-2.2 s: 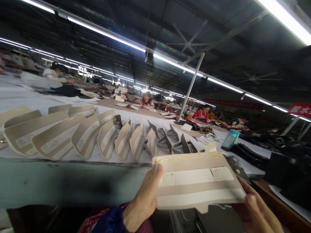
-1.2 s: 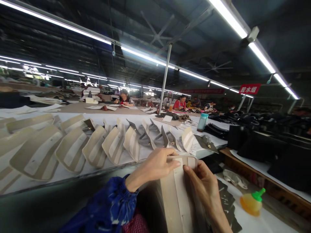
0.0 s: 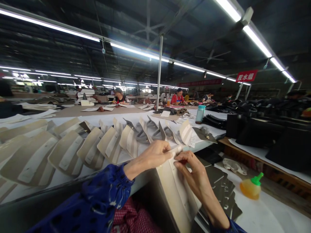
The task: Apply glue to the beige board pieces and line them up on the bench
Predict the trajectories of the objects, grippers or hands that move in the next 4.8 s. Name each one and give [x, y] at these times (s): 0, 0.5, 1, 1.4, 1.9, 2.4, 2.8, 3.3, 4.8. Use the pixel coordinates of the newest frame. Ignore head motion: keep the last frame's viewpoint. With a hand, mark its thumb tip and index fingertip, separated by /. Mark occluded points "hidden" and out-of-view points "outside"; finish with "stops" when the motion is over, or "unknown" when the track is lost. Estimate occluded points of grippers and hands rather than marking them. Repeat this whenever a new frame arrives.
beige board with white strip: [178, 191] [177, 190] [171, 186] [179, 186] [183, 192] [185, 190] [184, 184] [179, 178] [168, 182]
left hand: [175, 154]/[168, 158] [172, 153]/[169, 156] [167, 151]/[165, 153] [172, 151]/[171, 153] [174, 152]/[172, 155] [176, 155]/[176, 157] [176, 154]/[175, 155] [174, 163]/[178, 152] [157, 160]/[158, 152]
right hand: [177, 161]/[176, 161] [182, 164]/[180, 166] [181, 163]/[180, 157] [189, 166]/[187, 160] [188, 161]/[192, 152] [184, 160]/[189, 151] [184, 159]/[190, 152] [184, 159]/[184, 153] [201, 165]/[204, 162]

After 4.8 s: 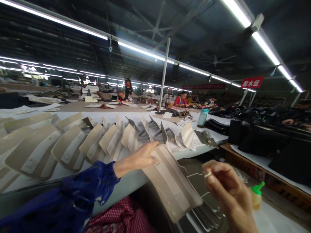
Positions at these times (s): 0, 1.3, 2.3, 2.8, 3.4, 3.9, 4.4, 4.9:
beige board with white strip: [171, 183] [203, 176] [206, 183] [206, 183] hidden hidden hidden hidden
beige board with white strip: [173, 137] [173, 137] [177, 134] [183, 117] [222, 177] [241, 184] [233, 185] [215, 173]
small white patch: [207, 174] [233, 157] [237, 155] [234, 152] [215, 170] hidden hidden hidden
left hand: [160, 159]/[161, 152] [183, 156]/[183, 155] [184, 135]/[180, 130] [185, 123]/[180, 111] [188, 157]/[180, 140] [196, 162]/[196, 158] [199, 152]/[198, 157] unknown
right hand: [204, 168]/[208, 165] [236, 159]/[239, 151] [245, 160]/[244, 151] [247, 158]/[246, 148] [219, 171]/[226, 159] [211, 169]/[216, 163] [202, 165]/[204, 161] [203, 165]/[207, 166]

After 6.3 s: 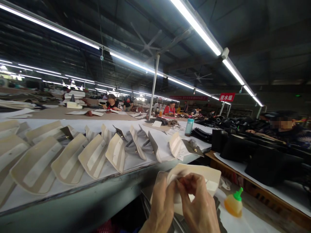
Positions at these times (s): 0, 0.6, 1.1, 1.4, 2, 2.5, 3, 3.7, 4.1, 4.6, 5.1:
beige board with white strip: [192, 186] [190, 189] [187, 183] [187, 182] [195, 185] [187, 179] [186, 180] [186, 184] [184, 185] [182, 184] [176, 171]
left hand: [177, 182]/[176, 176] [175, 180]/[180, 182] [168, 176]/[172, 180] [169, 176]/[173, 177] [163, 166]/[166, 168] [162, 168]/[162, 163] [162, 172]/[164, 167] [170, 178]/[174, 175] [170, 178]/[174, 173] [168, 180]/[174, 178] [161, 167]/[164, 170]
right hand: [183, 180]/[185, 181] [183, 182]/[182, 180] [178, 180]/[183, 175] [179, 175]/[184, 174] [205, 170]/[209, 174] [177, 179]/[178, 171] [173, 176]/[177, 176] [175, 177]/[178, 181] [174, 179]/[174, 179] [175, 179]/[176, 180] [169, 170]/[173, 169]

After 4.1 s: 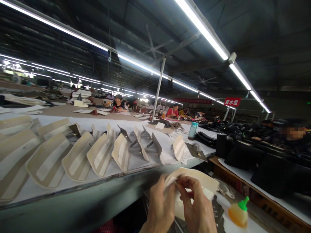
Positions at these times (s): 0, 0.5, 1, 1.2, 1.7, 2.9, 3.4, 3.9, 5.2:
beige board with white strip: [190, 190] [188, 189] [182, 175] [178, 164] [173, 155] [173, 164] [161, 161] [174, 168] [220, 159]
left hand: [176, 181]/[180, 177] [174, 183]/[179, 182] [166, 170]/[169, 173] [163, 163]/[166, 166] [153, 157]/[158, 157] [154, 159]/[152, 156] [139, 154]/[135, 149] [142, 152]/[148, 153] [157, 179]/[156, 185]
right hand: [180, 183]/[180, 183] [181, 183]/[181, 184] [175, 174]/[178, 173] [170, 164]/[174, 165] unknown

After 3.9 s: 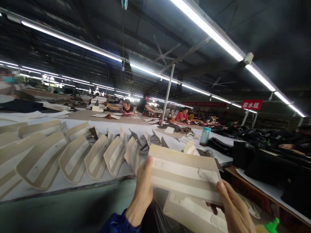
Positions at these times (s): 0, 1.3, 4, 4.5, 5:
beige board with white strip: [185, 175] [238, 169] [202, 210] stops
beige board with dark backing: [156, 138] [156, 138] hidden hidden [179, 135]
left hand: [153, 156]/[158, 157] [167, 185]/[166, 191] unknown

